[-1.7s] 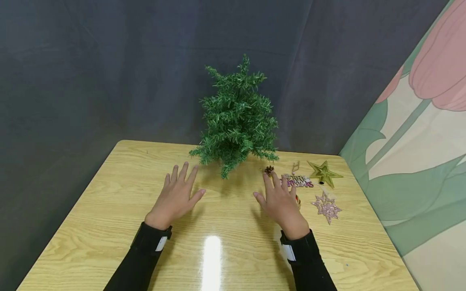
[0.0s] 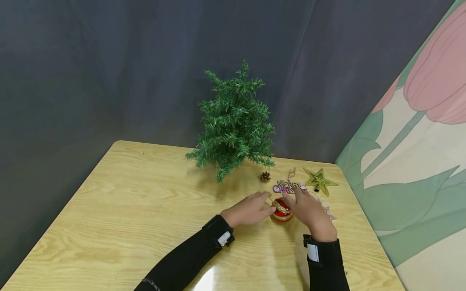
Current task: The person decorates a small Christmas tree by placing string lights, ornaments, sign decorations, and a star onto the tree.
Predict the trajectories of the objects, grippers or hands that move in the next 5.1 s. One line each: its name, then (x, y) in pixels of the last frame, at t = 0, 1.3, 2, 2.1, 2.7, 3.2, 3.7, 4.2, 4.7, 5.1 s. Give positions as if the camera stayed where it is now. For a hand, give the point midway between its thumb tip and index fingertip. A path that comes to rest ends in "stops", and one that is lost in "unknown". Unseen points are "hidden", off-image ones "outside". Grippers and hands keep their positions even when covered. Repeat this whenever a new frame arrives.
red and gold striped bauble: (282, 209) (280, 204) (279, 199) (278, 200) (271, 202) (263, 198) (257, 192) (237, 170) (216, 156) (209, 148)
left hand: (278, 200) (284, 199) (282, 200) (281, 201) (274, 204) (267, 178) (258, 172) (235, 152) (215, 131) (211, 121)
right hand: (293, 191) (284, 198) (283, 182) (282, 181) (279, 180) (270, 175) (262, 170) (248, 152) (228, 133) (222, 120)

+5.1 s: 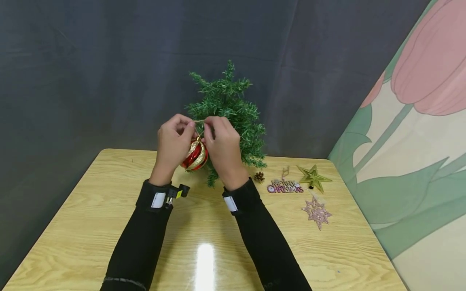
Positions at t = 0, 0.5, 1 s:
red and gold striped bauble: (194, 154) (187, 150) (186, 148)

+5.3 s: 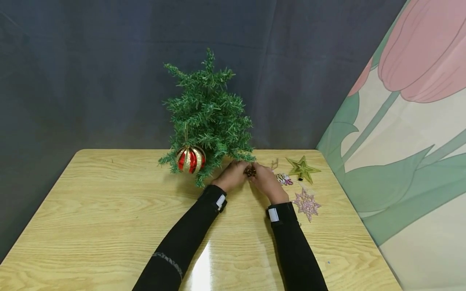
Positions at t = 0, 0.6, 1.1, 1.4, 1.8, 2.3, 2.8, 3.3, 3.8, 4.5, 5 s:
small brown pine cone ornament: (250, 171) (250, 175) (251, 179) (252, 181) (255, 177) (257, 165) (249, 167) (249, 174) (242, 175) (237, 151) (236, 148)
left hand: (256, 172) (255, 175) (262, 182) (263, 183) (265, 177) (254, 160) (256, 166) (257, 172) (250, 168) (238, 141) (233, 135)
right hand: (255, 172) (255, 176) (259, 181) (262, 174) (261, 171) (261, 165) (258, 162) (259, 163) (252, 162) (246, 139) (243, 134)

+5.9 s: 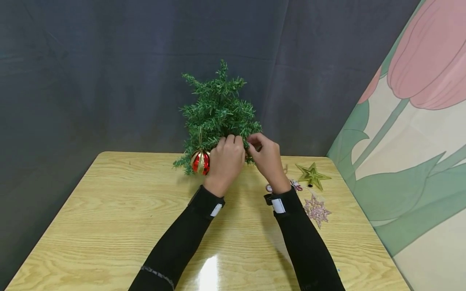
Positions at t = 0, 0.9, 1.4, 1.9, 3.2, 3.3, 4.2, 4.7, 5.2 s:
Merry Christmas sign ornament: (284, 187) (284, 187) (284, 187) (284, 187) (280, 185) (280, 185) (277, 191) stops
left hand: (245, 142) (247, 143) (271, 166) (284, 182) (281, 190) (281, 188) (277, 193) (278, 187) (274, 188)
right hand: (252, 142) (261, 144) (292, 150) (296, 161) (288, 185) (287, 186) (282, 187) (281, 182) (278, 177)

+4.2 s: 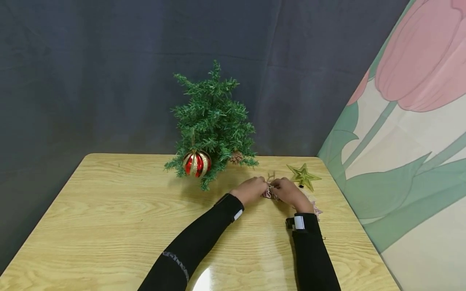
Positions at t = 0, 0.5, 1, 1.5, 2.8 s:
Merry Christmas sign ornament: (271, 192) (273, 197) (271, 194) (269, 189) (252, 179)
left hand: (270, 193) (270, 187) (267, 188) (267, 176) (249, 157)
right hand: (275, 187) (273, 182) (271, 177) (269, 172) (259, 155)

